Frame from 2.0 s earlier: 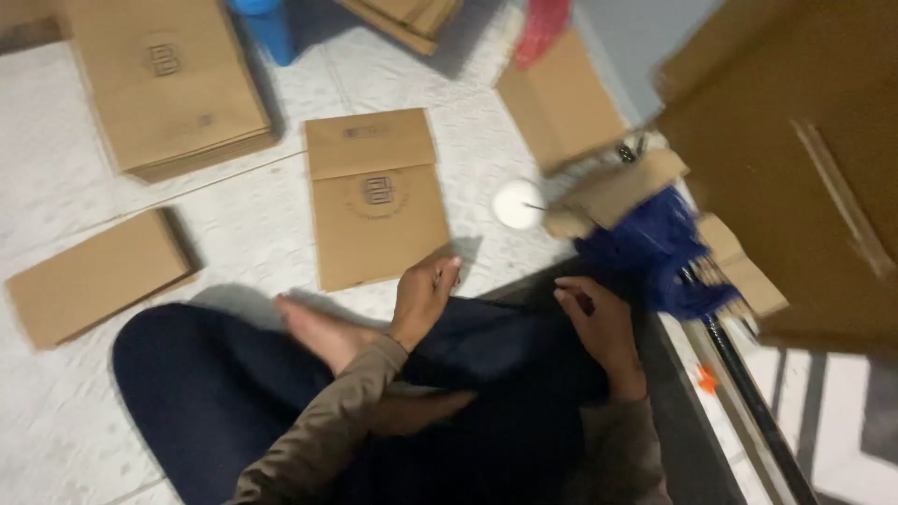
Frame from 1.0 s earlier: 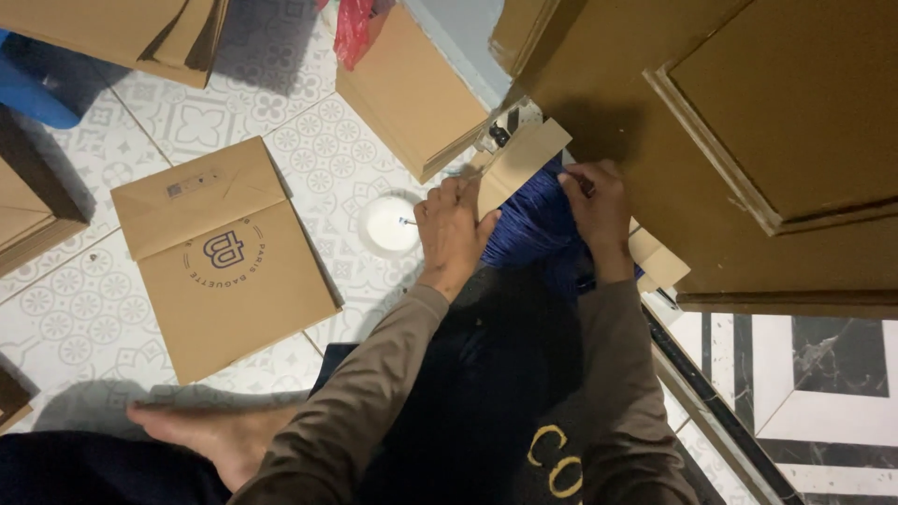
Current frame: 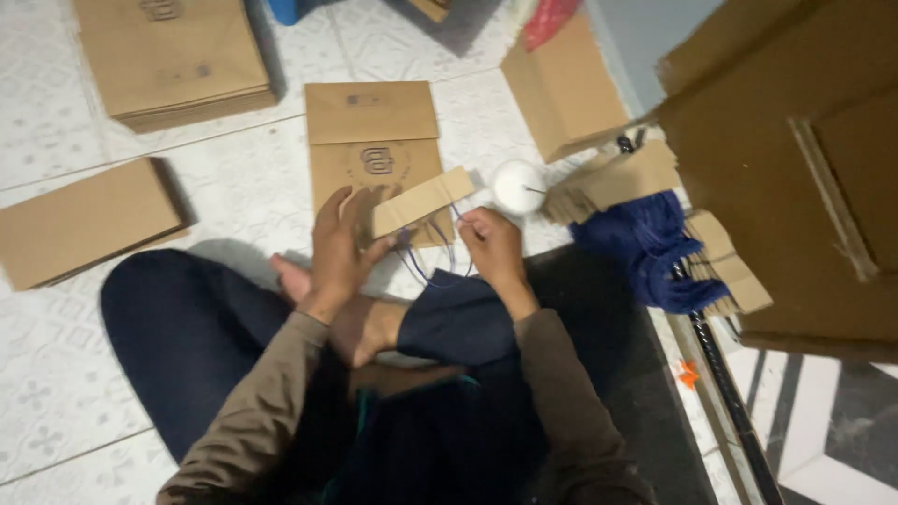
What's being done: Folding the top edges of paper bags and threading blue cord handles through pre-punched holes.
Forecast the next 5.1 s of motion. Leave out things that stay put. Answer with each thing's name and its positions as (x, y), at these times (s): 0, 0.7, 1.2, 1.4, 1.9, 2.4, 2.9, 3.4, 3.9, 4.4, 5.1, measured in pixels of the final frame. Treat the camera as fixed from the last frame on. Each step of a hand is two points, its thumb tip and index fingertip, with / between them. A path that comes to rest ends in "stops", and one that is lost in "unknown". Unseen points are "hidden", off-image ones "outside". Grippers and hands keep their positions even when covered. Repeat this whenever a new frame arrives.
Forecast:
blue cord handle with cardboard strip: (422, 206) (381, 240) (372, 233) (373, 237) (369, 235) (369, 232) (369, 230) (375, 230) (367, 231) stops
blue cord handle with cardboard strip: (425, 224) (391, 218) (386, 214) (386, 217) hidden hidden hidden hidden hidden hidden hidden
thin glue brush: (535, 191) (532, 187) (529, 185) (517, 197) (531, 190) (398, 224) (359, 240) (345, 249) (340, 247) (359, 245) (374, 238)
left hand: (393, 241)/(367, 192) (359, 235)/(367, 209) (384, 242)/(378, 267) (383, 244)/(390, 252) (391, 248)/(405, 246) (392, 248)/(405, 232) (394, 250)/(405, 234) (394, 257)/(405, 241) (391, 256)/(405, 254) (389, 256)/(400, 235) (384, 254)/(402, 222)
right hand: (458, 223)/(462, 218) (485, 201)/(480, 187) (544, 192)/(539, 192) (529, 203)/(525, 200) (546, 203)/(545, 194) (415, 235)/(414, 224) (380, 247)/(374, 241) (369, 256)/(360, 247) (367, 260)/(355, 248) (381, 258)/(370, 249) (392, 249)/(388, 242)

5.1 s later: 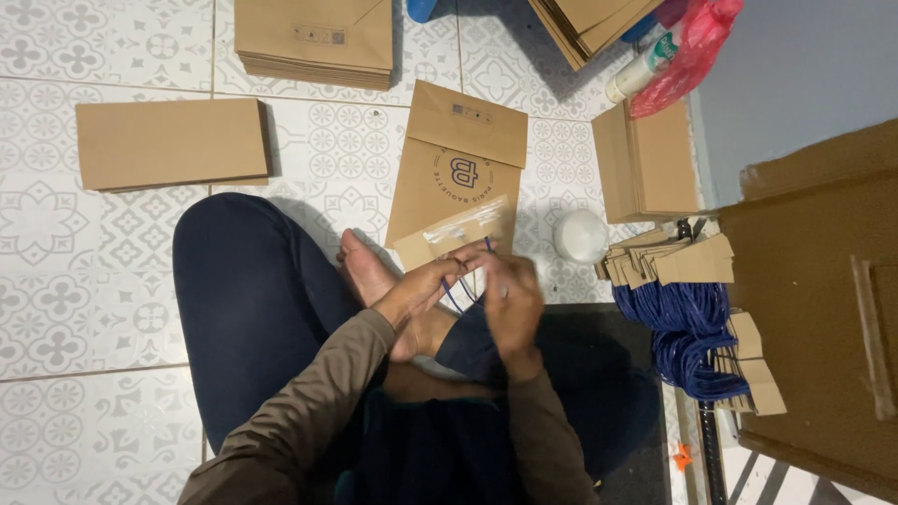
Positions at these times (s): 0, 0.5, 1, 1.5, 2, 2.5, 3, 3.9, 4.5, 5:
blue cord handle with cardboard strip: (453, 236) (452, 234) (450, 231) (449, 230) (452, 234) (457, 236) (463, 243) stops
thin glue brush: (477, 250) (480, 251) (467, 256) (460, 256) (509, 241) (518, 238) (461, 253) (436, 265) (450, 259) (458, 263)
left hand: (469, 266)/(489, 240) (467, 267)/(487, 237) (465, 267)/(485, 234) (468, 267)/(483, 239) (466, 276)/(484, 239) (468, 275)/(487, 245) (473, 277)/(482, 266) (473, 272)/(462, 278) (479, 273)/(482, 270) (472, 279)/(477, 270)
right hand: (487, 264)/(485, 257) (490, 264)/(485, 258) (481, 268)/(476, 259) (477, 271)/(471, 261) (515, 259)/(516, 251) (524, 256)/(524, 247) (480, 264)/(473, 262) (463, 268)/(450, 263) (474, 266)/(461, 265) (481, 263)/(473, 260)

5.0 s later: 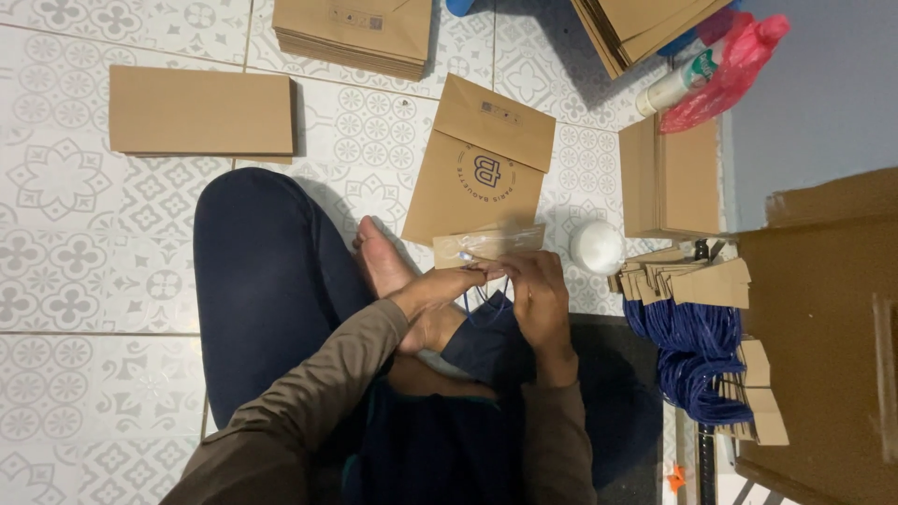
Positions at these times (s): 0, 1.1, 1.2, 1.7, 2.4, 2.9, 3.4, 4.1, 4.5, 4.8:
blue cord handle with cardboard strip: (488, 247) (482, 241) (482, 240) (483, 239) (480, 241) (481, 241) (480, 241) (477, 235) (468, 222) (523, 228)
thin glue brush: (484, 261) (475, 262) (484, 262) (498, 258) (480, 259) (483, 248) (514, 251) (614, 251) (613, 260) (613, 260)
left hand: (490, 279)/(496, 270) (499, 272)/(503, 262) (499, 276)/(506, 265) (501, 275)/(504, 262) (492, 277)/(504, 258) (491, 279)/(504, 255) (487, 279)/(508, 253) (487, 275)/(506, 245) (500, 237)/(503, 226) (541, 261)/(531, 222)
right hand: (507, 264)/(500, 259) (496, 267)/(488, 261) (510, 275)/(498, 268) (530, 265)/(513, 260) (505, 266)/(495, 259) (493, 264)/(487, 259) (525, 266)/(521, 260) (622, 274)/(622, 260) (516, 267)/(525, 251) (537, 253)/(543, 249)

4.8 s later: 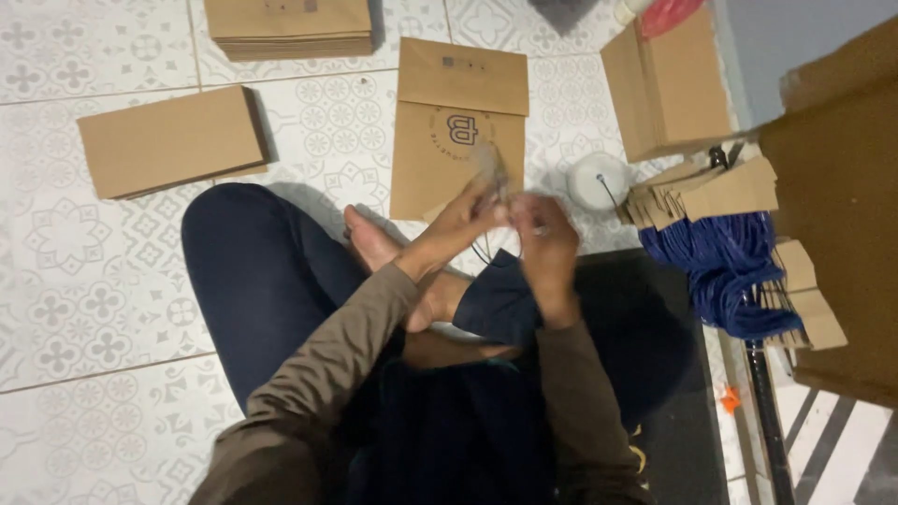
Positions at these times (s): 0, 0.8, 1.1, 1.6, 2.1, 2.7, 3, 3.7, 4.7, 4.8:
blue cord handle with cardboard strip: (491, 175) (621, 198) (608, 175) (590, 192) (452, 204) (481, 171) (483, 174) (477, 191) (476, 202) (476, 202)
blue cord handle with cardboard strip: (452, 215) (479, 166) (481, 167) (466, 107) (476, 106) stops
brown paper bag with logo: (460, 130) (460, 130) (460, 130) (460, 130) (470, 86) (472, 85) (475, 87) (473, 92) stops
left hand: (511, 206)/(501, 168) (446, 165)/(459, 152) (450, 187)/(462, 156) (460, 183)/(457, 136) (445, 134)/(459, 134) (448, 132)/(465, 132) (454, 138)/(467, 137) (457, 159)/(466, 148) (450, 173)/(459, 146) (452, 174)/(457, 147)
right hand: (512, 199)/(519, 193) (607, 203)/(603, 200) (607, 205)/(606, 198) (584, 213)/(585, 206) (490, 225)/(490, 218) (512, 201)/(513, 193) (517, 201)/(515, 194) (504, 204)/(504, 196) stops

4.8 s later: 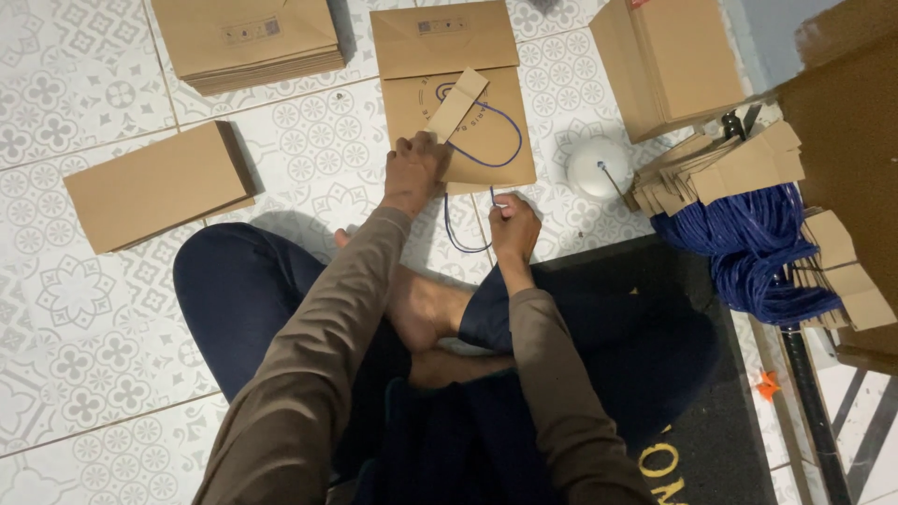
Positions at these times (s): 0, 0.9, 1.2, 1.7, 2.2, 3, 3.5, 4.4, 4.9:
blue cord handle with cardboard strip: (470, 208) (469, 207) (469, 207) (469, 207) (469, 209) (469, 212) (469, 220) (469, 236) (469, 236)
left hand: (439, 184)/(441, 155) (439, 184)/(440, 153) (438, 184)/(440, 154) (440, 186)/(441, 153) (441, 185)/(439, 156) (447, 191)/(451, 171) (452, 199)/(463, 164) (457, 215)/(455, 175) (458, 195)/(457, 167)
right hand: (496, 209)/(495, 200) (496, 208)/(494, 200) (496, 208)/(494, 199) (495, 208)/(493, 199) (496, 209)/(494, 199) (494, 209)/(494, 199) (457, 206)/(466, 174) (468, 192)/(470, 171) (492, 156)/(493, 148)

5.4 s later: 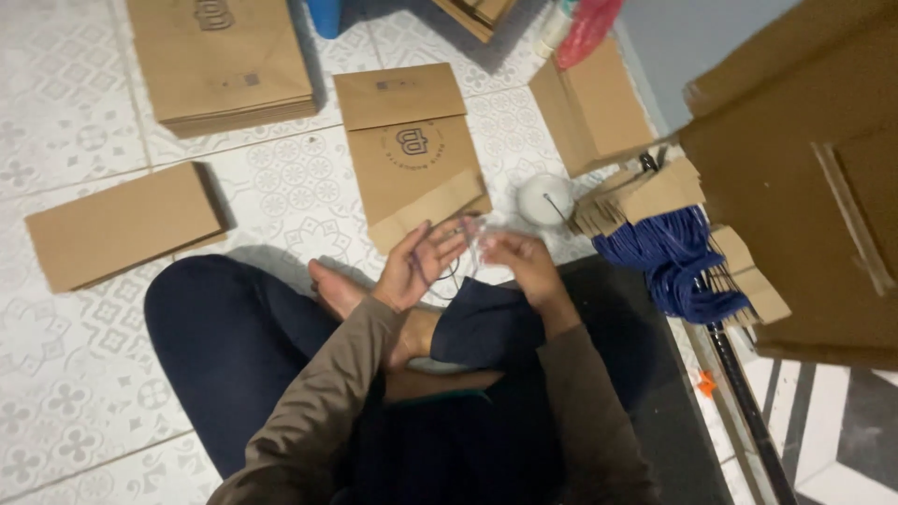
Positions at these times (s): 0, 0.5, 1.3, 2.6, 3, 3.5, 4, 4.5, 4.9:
thin glue brush: (556, 209) (554, 204) (560, 205) (454, 234) (418, 241) (438, 225) (419, 239) (423, 243) (428, 230)
left hand: (426, 223)/(456, 216) (430, 245)/(448, 219) (435, 241)/(449, 216) (440, 256)/(459, 227) (439, 254)/(458, 225) (443, 258)/(459, 230) (440, 254)/(456, 222) (434, 257)/(448, 222) (433, 263)/(445, 232)
right hand: (484, 246)/(480, 241) (571, 215)/(574, 222) (570, 216)/(564, 211) (463, 234)/(459, 227) (435, 253)/(428, 245) (454, 240)/(450, 231) (439, 250)/(430, 243) (439, 256)/(434, 249) (445, 245)/(441, 238)

